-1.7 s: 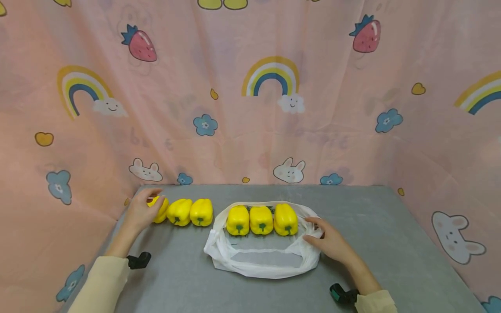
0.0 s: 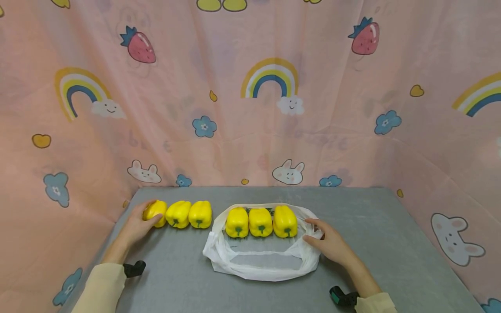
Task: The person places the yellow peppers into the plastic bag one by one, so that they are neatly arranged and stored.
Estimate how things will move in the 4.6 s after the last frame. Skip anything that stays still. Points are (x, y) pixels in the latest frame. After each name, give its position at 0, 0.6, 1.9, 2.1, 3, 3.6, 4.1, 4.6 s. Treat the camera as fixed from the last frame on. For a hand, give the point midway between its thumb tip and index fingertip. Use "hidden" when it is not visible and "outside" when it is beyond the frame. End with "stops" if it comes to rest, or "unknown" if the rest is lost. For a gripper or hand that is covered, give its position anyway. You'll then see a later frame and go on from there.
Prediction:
yellow bell pepper: (155, 213) (151, 216) (166, 203) (170, 204) (197, 210) (220, 214) (235, 218) (246, 224)
left hand: (168, 206) (161, 207) (174, 196) (178, 196) (205, 204) (228, 208) (244, 212) (256, 217)

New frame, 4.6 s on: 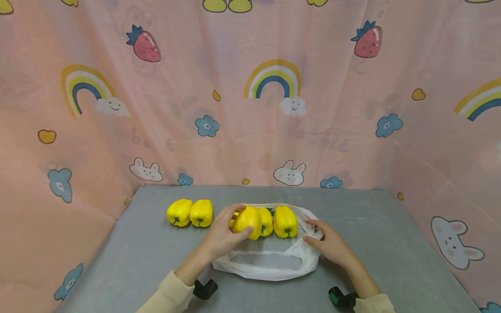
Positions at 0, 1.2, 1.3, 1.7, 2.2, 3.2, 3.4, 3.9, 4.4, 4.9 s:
yellow bell pepper: (247, 223) (275, 243) (275, 245) (284, 250) (288, 251) (291, 253) stops
left hand: (257, 217) (284, 234) (286, 236) (294, 241) (297, 240) (291, 242) (286, 240) (265, 230) (245, 220) (229, 212)

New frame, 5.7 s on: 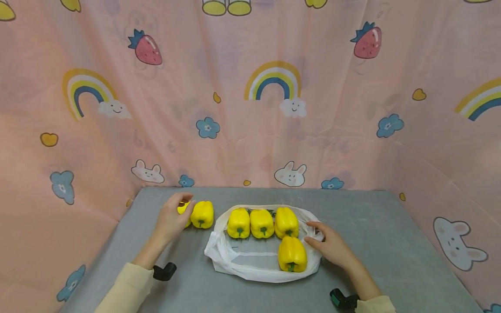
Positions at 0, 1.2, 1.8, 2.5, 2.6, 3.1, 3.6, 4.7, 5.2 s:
yellow bell pepper: (183, 212) (180, 214) (180, 215) (179, 215) (178, 214) (176, 210) (180, 207) (199, 207) (212, 212)
left hand: (203, 200) (189, 206) (190, 209) (189, 209) (188, 208) (187, 205) (190, 202) (211, 205) (223, 210)

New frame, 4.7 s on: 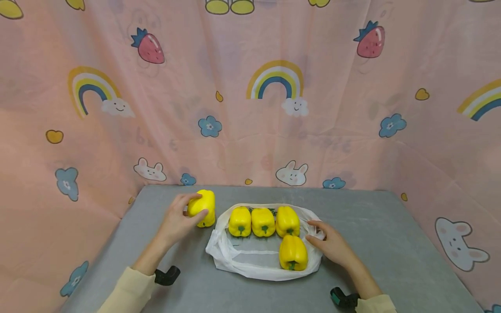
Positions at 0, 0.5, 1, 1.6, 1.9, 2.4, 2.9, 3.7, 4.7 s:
yellow bell pepper: (201, 205) (214, 210) (226, 216) (238, 226) (242, 233) (248, 243) (254, 249) (267, 252) (267, 252)
left hand: (212, 204) (224, 209) (237, 215) (250, 224) (255, 231) (261, 239) (266, 245) (274, 245) (258, 233)

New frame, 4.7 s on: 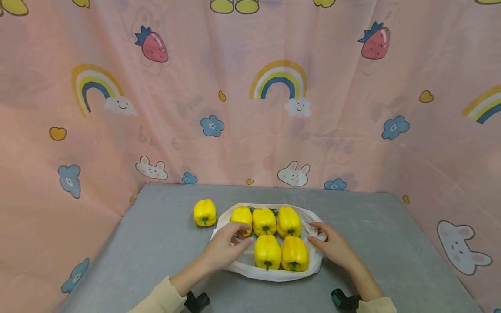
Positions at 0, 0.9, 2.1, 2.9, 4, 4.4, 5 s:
yellow bell pepper: (205, 213) (205, 213) (206, 213) (208, 213) (205, 208) (209, 208) (222, 216)
left hand: (260, 233) (230, 215) (210, 206) (219, 207) (216, 204) (221, 205) (234, 214)

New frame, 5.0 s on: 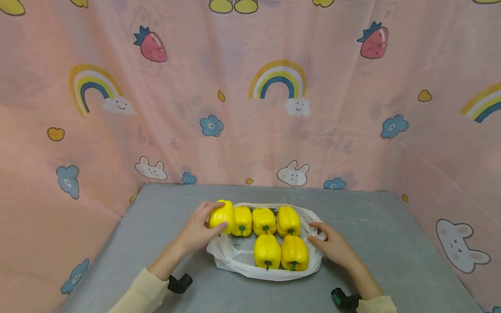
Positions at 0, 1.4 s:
yellow bell pepper: (222, 217) (237, 242)
left hand: (234, 214) (250, 236)

